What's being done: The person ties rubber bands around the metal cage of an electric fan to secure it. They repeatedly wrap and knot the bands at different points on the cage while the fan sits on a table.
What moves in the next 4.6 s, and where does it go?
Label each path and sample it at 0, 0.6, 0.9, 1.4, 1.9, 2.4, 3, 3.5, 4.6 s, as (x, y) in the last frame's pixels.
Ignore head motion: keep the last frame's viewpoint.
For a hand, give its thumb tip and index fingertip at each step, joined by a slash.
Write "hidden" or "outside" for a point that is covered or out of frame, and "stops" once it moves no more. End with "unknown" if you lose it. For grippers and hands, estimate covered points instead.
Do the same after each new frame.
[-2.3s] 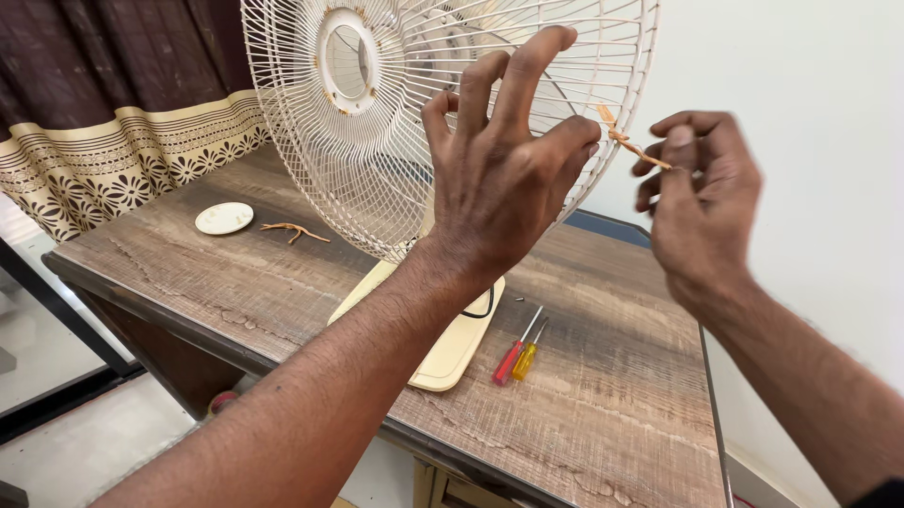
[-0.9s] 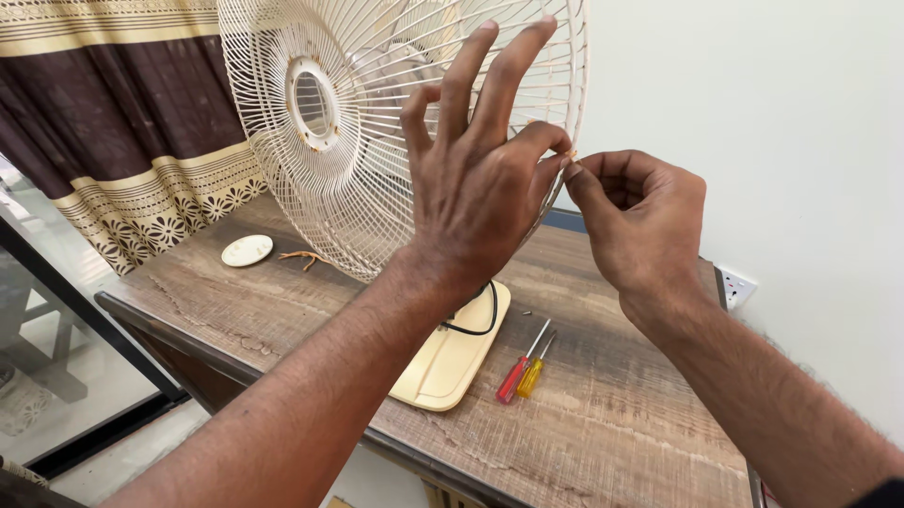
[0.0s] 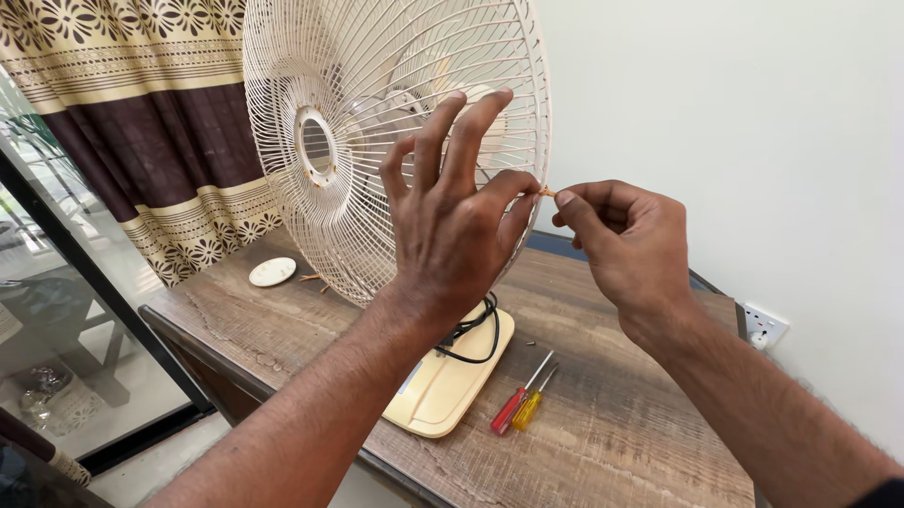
orange twist tie: (547, 192) (540, 192) (539, 192) (542, 188) (547, 185) (542, 186) (533, 186) (530, 188) (568, 194)
left hand: (537, 204)/(523, 197) (544, 200)/(525, 202) (541, 199)/(523, 201) (539, 186)/(516, 191) (543, 163)/(528, 156) (533, 194)/(511, 184) (531, 190)/(511, 185) (514, 188)/(497, 182) (511, 268)/(508, 246)
right hand: (561, 201)/(556, 204) (550, 193)/(546, 209) (550, 188)/(540, 204) (546, 191)/(538, 202) (553, 192)/(541, 201) (547, 191)/(542, 194) (542, 191)/(532, 199) (549, 194)/(538, 208) (603, 182)/(554, 207)

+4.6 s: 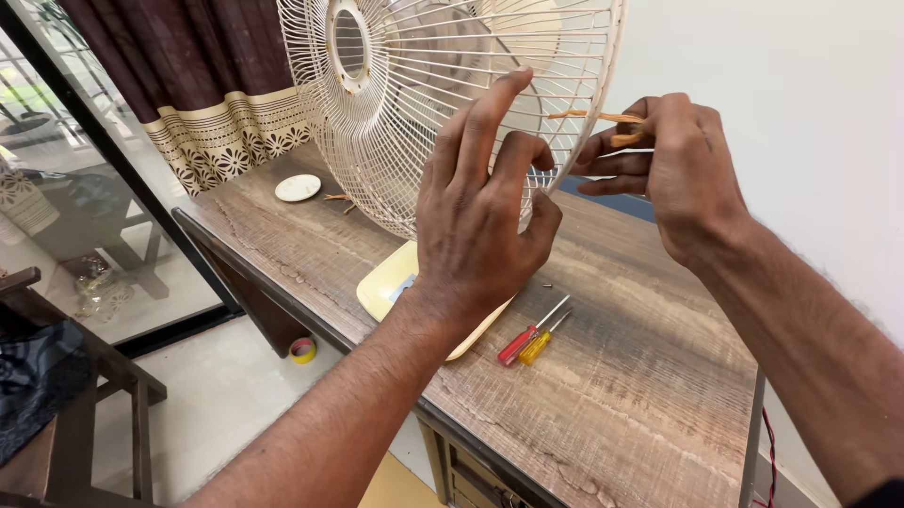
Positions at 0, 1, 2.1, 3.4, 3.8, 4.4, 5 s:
orange twist tie: (610, 119) (504, 201) (339, 249) (352, 212) (332, 195) (308, 183) (336, 168)
left hand: (534, 192)/(534, 165) (425, 217)/(439, 220) (187, 271)/(219, 283) (216, 219)/(234, 208) (175, 185)/(203, 205) (162, 160)/(194, 164) (231, 132)/(248, 138)
right hand: (654, 106)/(593, 133) (479, 217)/(455, 235) (273, 249)/(285, 256) (295, 191)/(299, 213) (240, 170)/(247, 194) (201, 157)/(214, 167) (260, 130)/(271, 132)

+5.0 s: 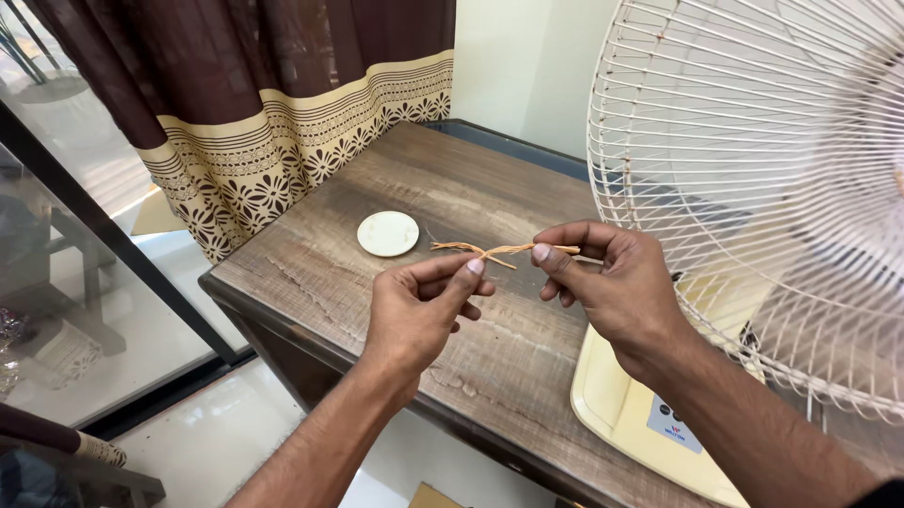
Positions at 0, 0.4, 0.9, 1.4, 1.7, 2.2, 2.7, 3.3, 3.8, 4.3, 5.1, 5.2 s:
orange twist tie: (514, 248) (490, 218) (468, 204) (470, 218) (467, 230) (466, 235) (463, 229) (471, 257) stops
left hand: (483, 265)/(488, 262) (451, 207)/(457, 226) (439, 194)/(436, 204) (437, 213)/(440, 209) (440, 225)/(440, 221) (443, 236)/(439, 234) (430, 230)/(433, 224) (441, 206)/(439, 207) (494, 173)/(493, 191) (545, 177)/(544, 190) outside outside
right hand: (538, 256)/(537, 250) (515, 217)/(511, 225) (484, 201)/(488, 210) (488, 222)/(492, 219) (486, 238)/(488, 234) (478, 252)/(481, 247) (485, 245)/(487, 239) (491, 224)/(492, 218) (514, 211)/(512, 199) (553, 222)/(548, 208) outside outside

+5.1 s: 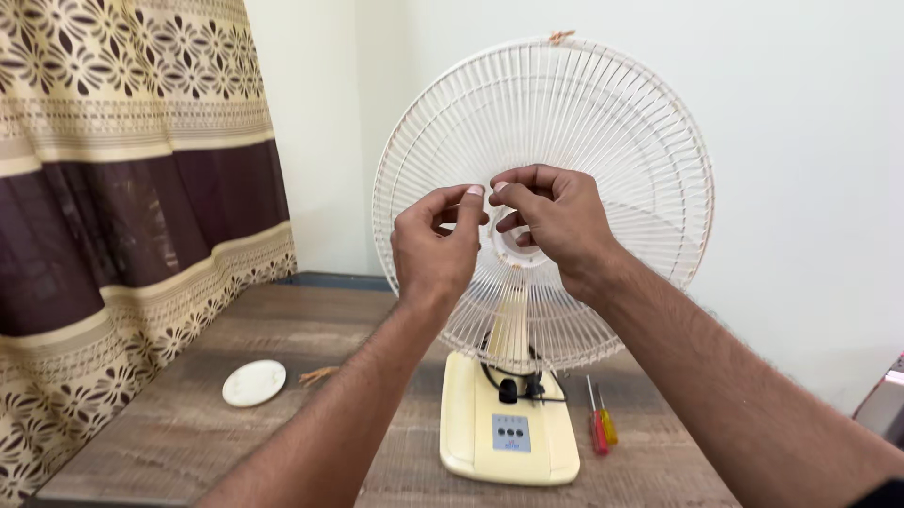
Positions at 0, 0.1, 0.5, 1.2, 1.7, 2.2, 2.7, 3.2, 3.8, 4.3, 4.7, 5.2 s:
left hand: (477, 190)/(475, 191) (494, 171)/(495, 171) (525, 73)/(516, 76) (514, 35)/(508, 27) (541, 36)/(528, 40) (539, 38)/(537, 40) (543, 33)/(538, 37) (537, 35)/(551, 30) (543, 37)/(543, 42) (548, 38)/(545, 46) (544, 34)/(547, 39) (543, 37)/(549, 39)
right hand: (502, 192)/(493, 192) (516, 173)/(508, 176) (571, 67)/(564, 67) (570, 23)/(576, 17) (562, 29)/(570, 32) (566, 25)/(567, 30) (567, 26)/(565, 27) (567, 23)/(562, 28) (578, 27)/(574, 33) (572, 40)/(575, 39) (577, 35)/(578, 41) (570, 29)/(564, 27)

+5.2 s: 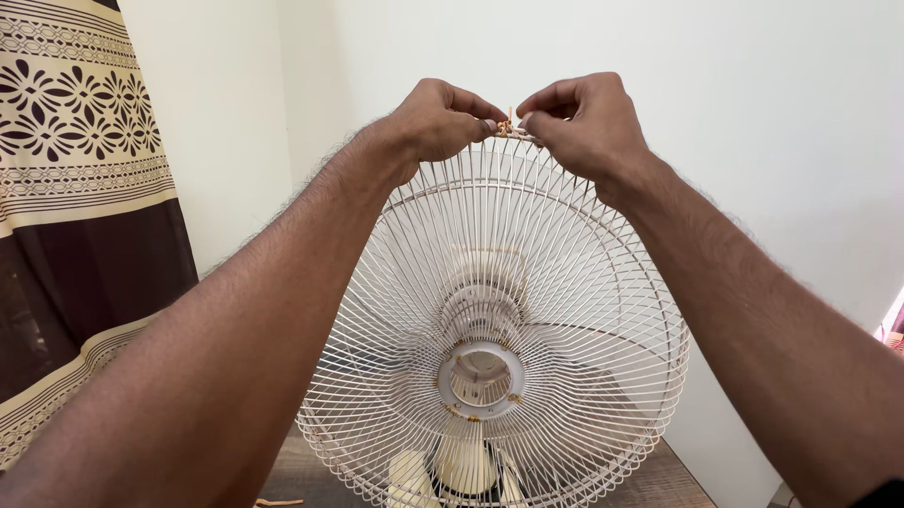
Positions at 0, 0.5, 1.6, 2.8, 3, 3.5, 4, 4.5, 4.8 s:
orange twist tie: (506, 127) (506, 129) (502, 119) (499, 119) (500, 118) (513, 109) (509, 110) (505, 111) (492, 121)
left hand: (493, 130)/(501, 128) (497, 128)/(493, 130) (491, 130)/(490, 117) (487, 118)/(483, 109) (488, 119)/(484, 108) (497, 128)/(481, 114) (504, 125)/(476, 110) (500, 116)/(480, 119) (487, 111)/(476, 107)
right hand: (529, 124)/(521, 118) (519, 122)/(517, 125) (514, 103)/(518, 124) (507, 112)/(502, 108) (506, 114)/(504, 117) (503, 122)/(505, 133) (510, 121)/(503, 129) (500, 110)/(502, 139) (493, 114)/(475, 137)

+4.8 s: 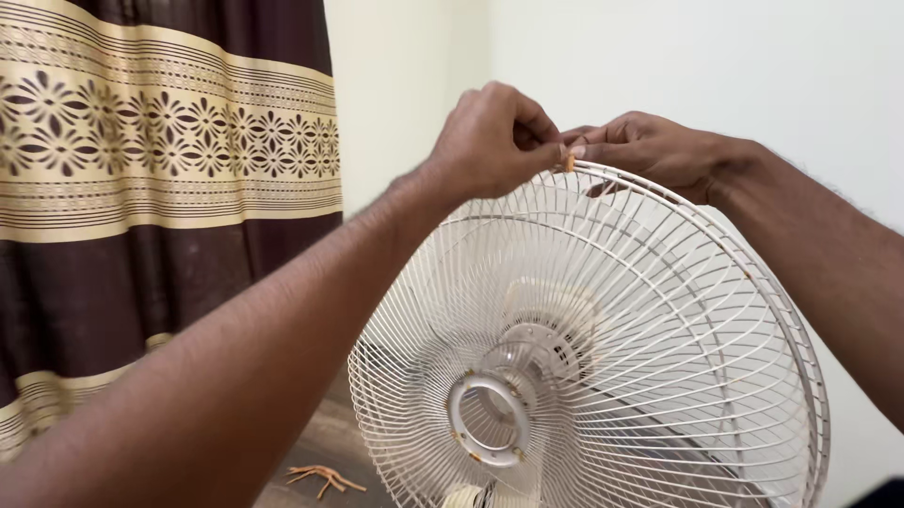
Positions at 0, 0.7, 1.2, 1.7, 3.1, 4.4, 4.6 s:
orange twist tie: (568, 161) (579, 138) (579, 145) (582, 129) (576, 147) (584, 143) (590, 126)
left hand: (558, 151)/(549, 147) (565, 149)/(538, 154) (573, 129)/(566, 137) (564, 141)/(539, 141) (572, 136)/(555, 151) (581, 133)/(560, 127) (565, 136)/(545, 130)
right hand: (570, 154)/(555, 176) (576, 134)/(581, 178) (585, 134)/(564, 152) (587, 137)/(591, 164) (585, 132)/(610, 172) (594, 130)/(586, 152) (593, 128)/(585, 150)

